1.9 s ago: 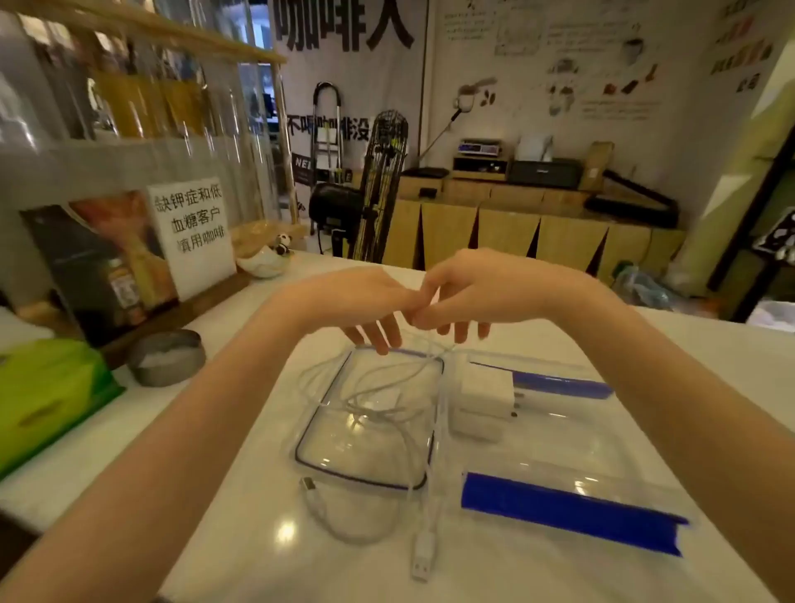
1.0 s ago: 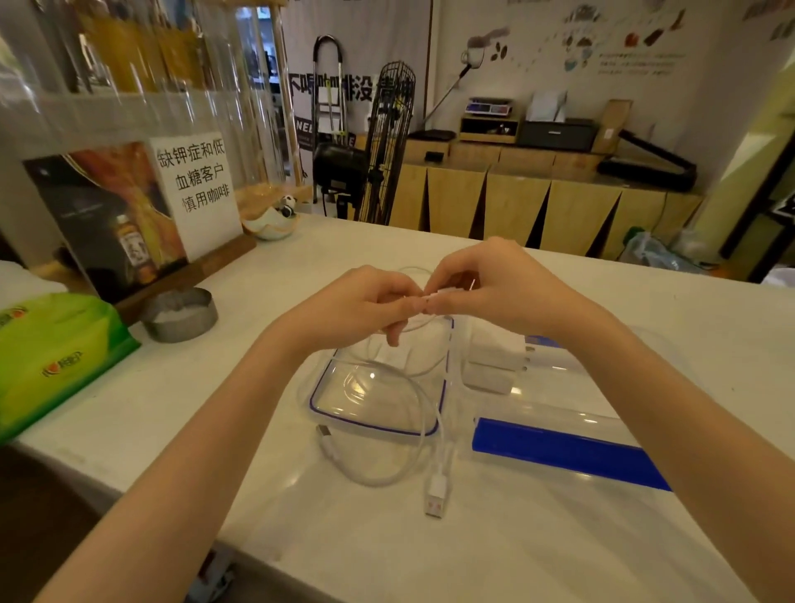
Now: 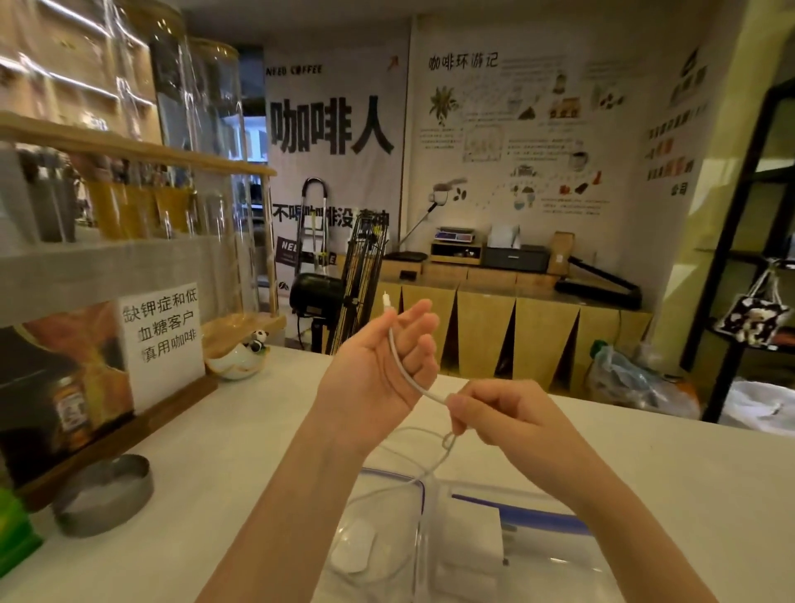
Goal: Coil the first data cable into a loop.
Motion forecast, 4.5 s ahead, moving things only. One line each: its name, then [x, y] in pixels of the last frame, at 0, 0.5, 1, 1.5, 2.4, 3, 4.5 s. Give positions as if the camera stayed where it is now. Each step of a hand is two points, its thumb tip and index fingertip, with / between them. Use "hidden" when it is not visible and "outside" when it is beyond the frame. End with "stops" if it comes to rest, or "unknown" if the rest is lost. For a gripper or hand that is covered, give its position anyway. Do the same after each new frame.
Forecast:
white data cable: [445, 429] [479, 471] [439, 452] [453, 461] [426, 390] [445, 464] [472, 432]
left hand: [399, 305]/[438, 298] [474, 322]/[511, 384] [421, 306]/[465, 328] [497, 364]/[545, 407] [403, 319]/[460, 314] [466, 344]/[512, 388] [498, 389]/[518, 438]
right hand: [442, 391]/[439, 429] [459, 394]/[455, 405] [443, 471]/[424, 492] [487, 388]/[503, 418] [427, 418]/[431, 420] [463, 403]/[470, 420] [486, 395]/[492, 400]

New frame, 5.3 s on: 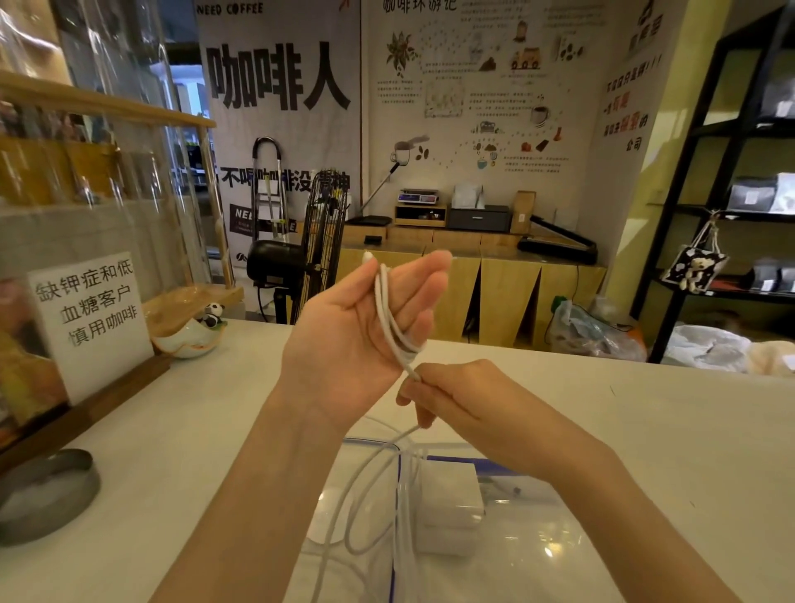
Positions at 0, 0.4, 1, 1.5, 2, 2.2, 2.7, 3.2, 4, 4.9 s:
white data cable: [400, 351] [437, 384] [404, 322] [392, 323] [422, 340] [455, 379] [448, 352] [415, 335] [451, 372] [462, 357]
left hand: [383, 257]/[455, 257] [480, 335]/[517, 390] [375, 277]/[423, 273] [365, 262]/[443, 256] [425, 267]/[497, 313] [494, 335]/[529, 398] [464, 323]/[476, 365] [408, 292]/[445, 297] [464, 297]/[463, 336] [443, 301]/[457, 355]
right hand: [401, 383]/[389, 400] [456, 350]/[448, 355] [425, 336]/[420, 378] [399, 358]/[398, 403] [465, 391]/[488, 398] [474, 376]/[503, 379] [469, 316]/[449, 339] [413, 338]/[399, 316] [451, 333]/[444, 347] [472, 335]/[444, 329]

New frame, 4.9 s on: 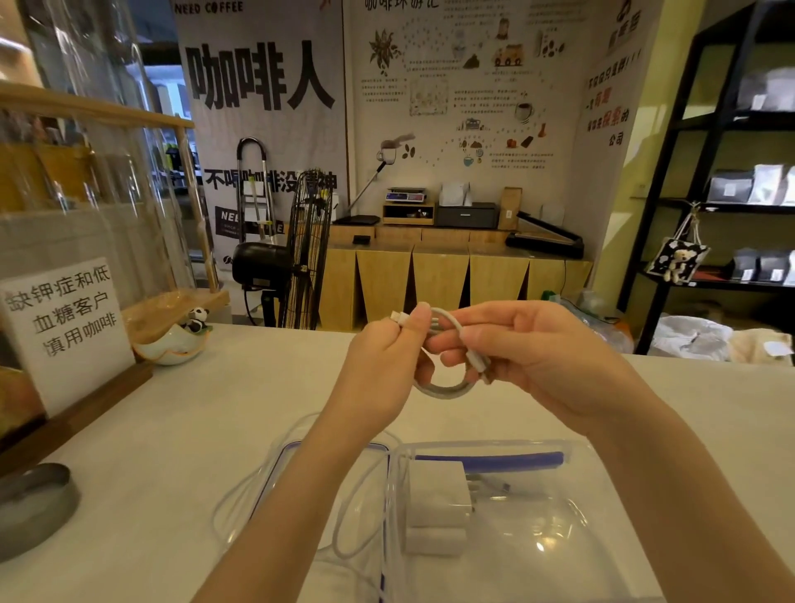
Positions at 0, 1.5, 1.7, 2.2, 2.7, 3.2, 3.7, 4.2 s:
white data cable: [445, 356] [433, 330] [437, 332] [444, 353] [446, 348] [445, 353] [444, 346] [471, 372]
left hand: [425, 299]/[440, 353] [404, 282]/[441, 309] [401, 287]/[440, 314] [418, 291]/[448, 335] [426, 287]/[447, 336] [416, 296]/[432, 342] [410, 293]/[431, 337] [445, 316]/[459, 354]
right hand: [455, 333]/[426, 327] [431, 313]/[411, 326] [454, 285]/[440, 349] [475, 293]/[481, 382] [445, 317]/[426, 352] [457, 356]/[439, 362] [465, 343]/[454, 372] [490, 360]/[469, 365]

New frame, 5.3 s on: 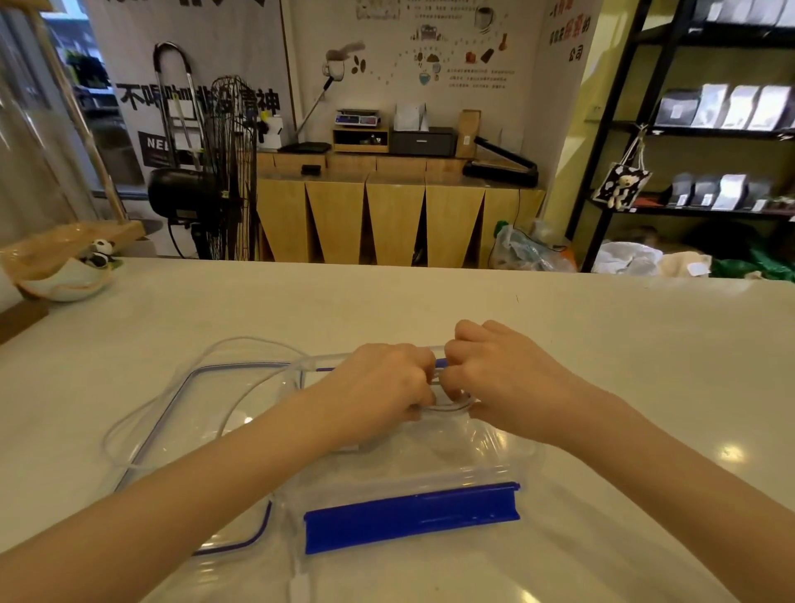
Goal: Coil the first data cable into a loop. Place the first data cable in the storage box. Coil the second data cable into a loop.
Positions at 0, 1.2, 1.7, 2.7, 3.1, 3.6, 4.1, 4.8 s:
white data cable: [447, 392] [411, 419] stops
white data cable: [255, 392] [255, 392] [210, 406] [167, 230] [245, 216] [273, 233] [183, 245] [281, 249]
left hand: [432, 402]/[441, 395] [253, 334]/[267, 330] [233, 392]/[245, 385] [134, 186]/[160, 194] [175, 174]/[121, 145] [204, 227]/[226, 231] [91, 178]/[132, 187] [169, 183]/[198, 185]
right hand: [452, 392]/[433, 381] [306, 338]/[290, 336] [225, 385]/[224, 385] [206, 269]/[218, 231] [258, 234]/[240, 247] [282, 229]/[263, 243] [215, 234]/[191, 246] [314, 225]/[304, 234]

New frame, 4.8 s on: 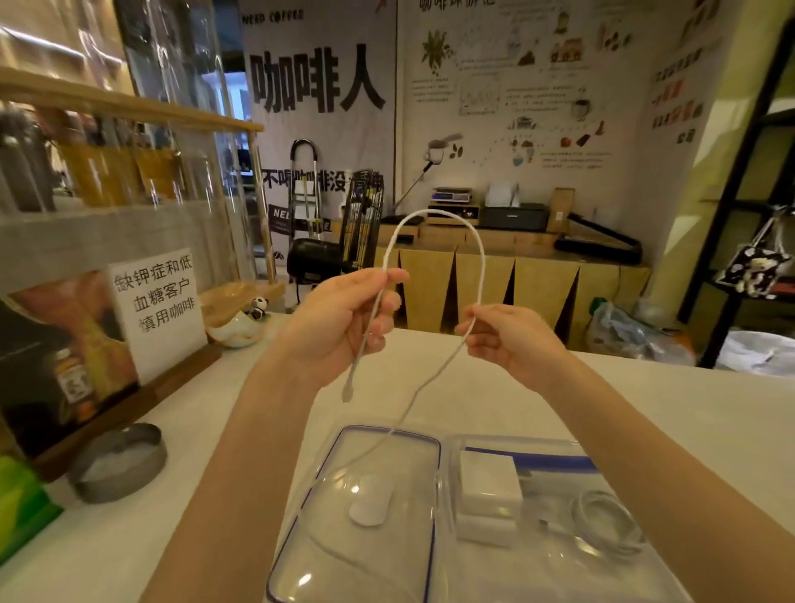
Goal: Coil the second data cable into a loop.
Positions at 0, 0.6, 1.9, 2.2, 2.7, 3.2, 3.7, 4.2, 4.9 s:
white data cable: [466, 333] [470, 319] [478, 341] [439, 357] [450, 343] [514, 320] [532, 306] [407, 310] [437, 307]
left hand: [385, 273]/[410, 277] [395, 274]/[421, 265] [500, 325]/[562, 275] [425, 282]/[458, 229] [435, 295]/[470, 284] [488, 312]/[487, 389] [539, 330]/[528, 378] [368, 216]/[411, 217] [447, 267]/[455, 311]
right hand: [474, 308]/[461, 315] [410, 404]/[398, 393] [480, 343]/[467, 361] [427, 383]/[405, 364] [472, 362]/[455, 352] [540, 299]/[529, 284] [559, 272]/[547, 250] [419, 374]/[400, 332] [461, 315]/[446, 311]

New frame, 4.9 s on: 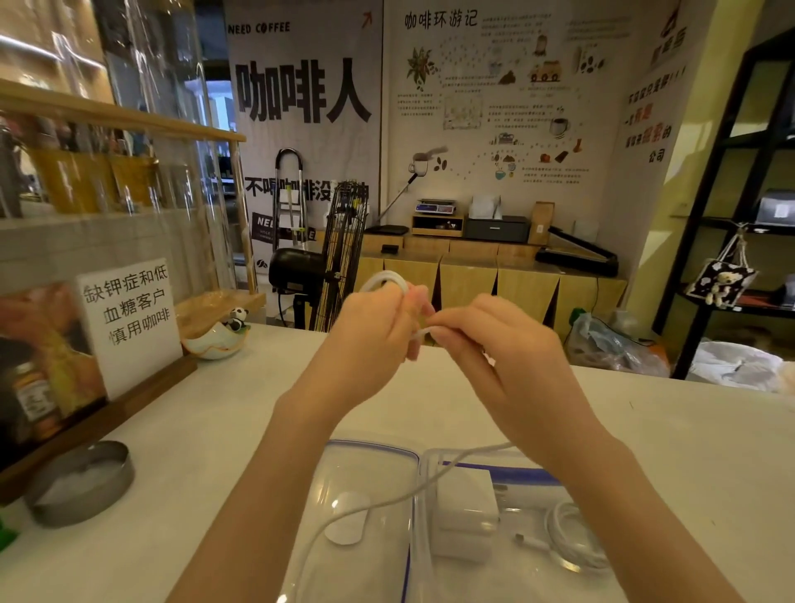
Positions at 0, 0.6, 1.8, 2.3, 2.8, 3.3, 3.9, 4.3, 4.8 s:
white data cable: [412, 323] [440, 324] [410, 374] [422, 327] [364, 325] [439, 339] [400, 307] [383, 321] [449, 353]
left hand: [422, 283]/[430, 327] [438, 272]/[456, 298] [441, 325]/[414, 404] unknown
right hand: [435, 331]/[421, 326] [451, 317]/[434, 325] [418, 370]/[429, 351] [438, 311]/[410, 336] [397, 367]/[371, 379] [452, 323]/[431, 343] [452, 322]/[428, 331] [399, 370]/[394, 381] [429, 370]/[428, 365]

